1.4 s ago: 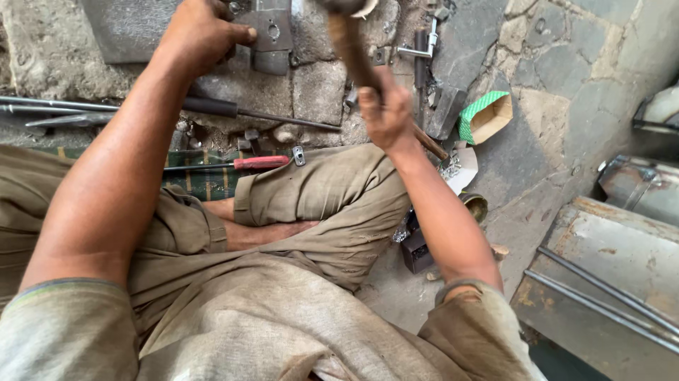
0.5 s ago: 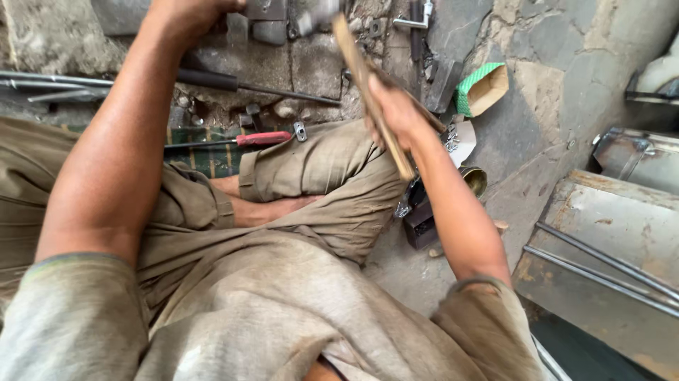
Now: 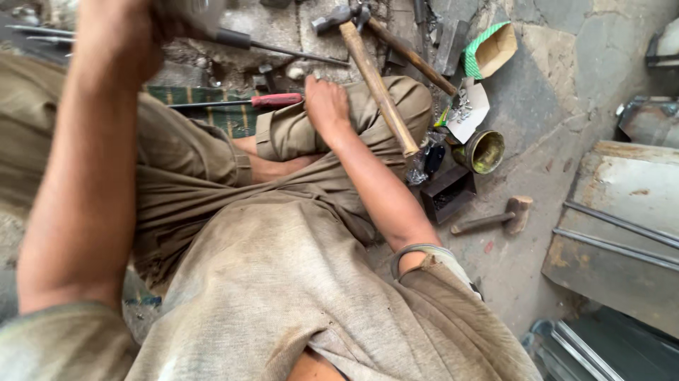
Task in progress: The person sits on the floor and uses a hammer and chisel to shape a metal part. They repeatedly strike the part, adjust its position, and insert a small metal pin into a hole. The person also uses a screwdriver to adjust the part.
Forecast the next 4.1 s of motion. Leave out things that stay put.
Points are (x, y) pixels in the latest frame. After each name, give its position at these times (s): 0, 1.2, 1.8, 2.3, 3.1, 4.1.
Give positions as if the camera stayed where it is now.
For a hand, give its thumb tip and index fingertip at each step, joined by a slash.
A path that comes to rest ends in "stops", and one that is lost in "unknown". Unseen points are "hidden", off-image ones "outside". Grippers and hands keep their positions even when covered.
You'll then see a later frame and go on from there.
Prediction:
tapered metal plate with holes: (196, 15) (249, 98) (257, 98) (257, 98) (261, 104) (236, 108)
left hand: outside (247, 105)/(256, 90) (256, 118)/(267, 97) (253, 116)/(266, 97) (252, 121)/(269, 103) (237, 122)/(234, 107)
right hand: (311, 87)/(310, 84) (266, 129)/(257, 108) (278, 127)/(267, 111) (284, 125)/(277, 107) (284, 129)/(279, 111) (257, 142)/(259, 115)

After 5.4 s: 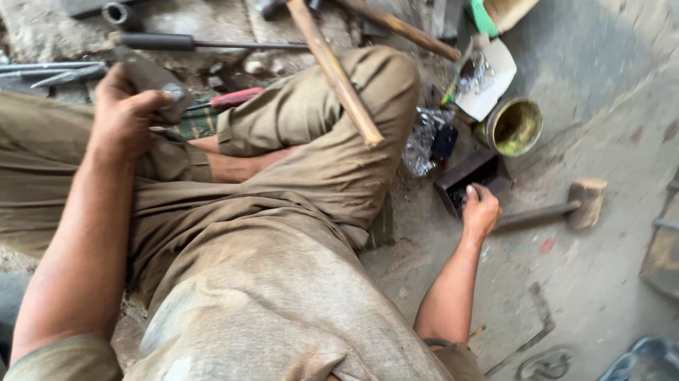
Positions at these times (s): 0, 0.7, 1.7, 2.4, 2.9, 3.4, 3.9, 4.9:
tapered metal plate with holes: (152, 80) (31, 47) outside outside outside (47, 44) (40, 41) outside
small silver latch fitting: (172, 93) (71, 58) outside outside outside hidden hidden (19, 7)
left hand: (165, 95)/(156, 71) (67, 63)/(39, 40) outside outside outside (27, 41)/(16, 44) (18, 29)/(8, 35) (17, 11)/outside
right hand: (470, 188)/(475, 184) (313, 10)/(303, 1) unknown

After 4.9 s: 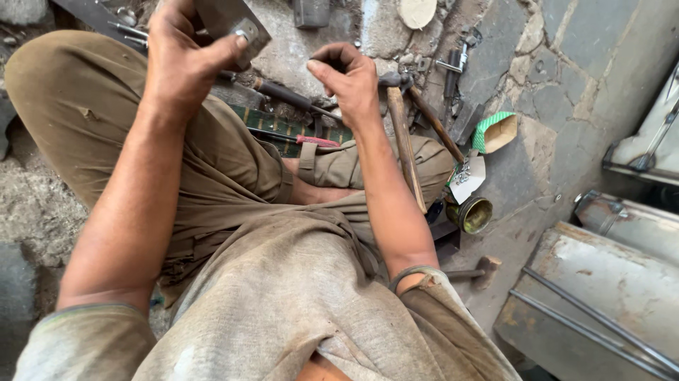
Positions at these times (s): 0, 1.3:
tapered metal plate with holes: (228, 21) (300, 96)
small silver latch fitting: (246, 32) (312, 116)
left hand: (247, 37)/(234, 11) (310, 126)/(308, 100)
right hand: (309, 64)/(312, 58) (318, 118)/(319, 103)

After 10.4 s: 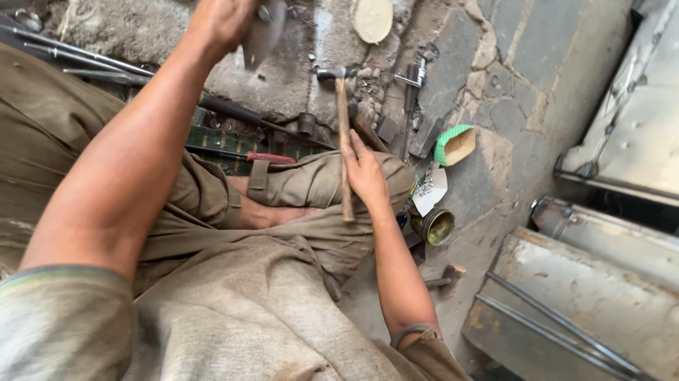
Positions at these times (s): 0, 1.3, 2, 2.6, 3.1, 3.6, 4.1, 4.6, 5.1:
tapered metal plate with holes: (262, 34) (259, 122) outside outside (57, 122) (57, 123) (66, 117) (58, 116) (123, 104)
small silver latch fitting: hidden (282, 122) outside (30, 154) (84, 148) (88, 150) (86, 138) (83, 135) (129, 138)
slim steel punch: hidden hidden hidden hidden (255, 115) (143, 196) (105, 143) (264, 128) (270, 81)
left hand: outside/(257, 8) (285, 151)/(269, 103) outside outside outside/(55, 92) (4, 72)/(57, 103) (8, 67)/(56, 91) outside/(51, 95) (71, 61)/(95, 70)
right hand: (346, 141)/(353, 120) (299, 129)/(306, 114) (212, 142)/(211, 135) (100, 74)/(115, 74) (278, 117)/(272, 106) (181, 217)/(172, 199) (90, 121)/(84, 116) (238, 132)/(224, 135) (261, 70)/(266, 62)

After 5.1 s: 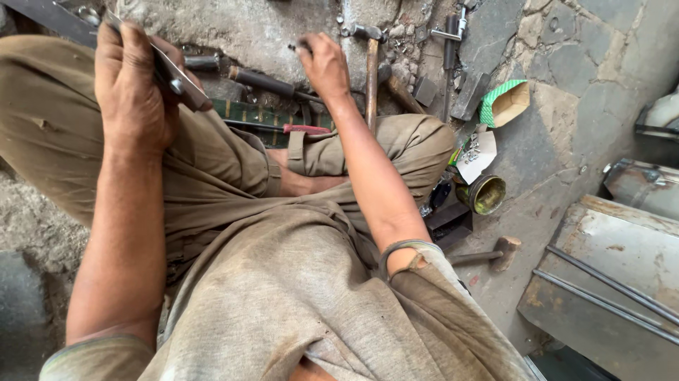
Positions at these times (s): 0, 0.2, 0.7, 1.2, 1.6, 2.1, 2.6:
tapered metal plate with holes: (170, 72) (177, 69) (217, 85) (239, 89) (259, 88) (270, 97) (273, 97)
small silver latch fitting: (177, 103) (192, 103) (228, 102) (249, 114) hidden hidden hidden
left hand: (124, 33)/(145, 42) (135, 34)/(148, 45) (178, 45)/(200, 52) (219, 66)/(234, 69) (273, 67)/(253, 68) (283, 76)/(265, 79) (283, 77)/(271, 80)
right hand: (292, 35)/(296, 25) (287, 39)/(292, 35) (269, 93)/(268, 90) (268, 118)/(266, 108) (295, 114)/(282, 107) (293, 124)/(285, 116) (289, 129)/(283, 116)

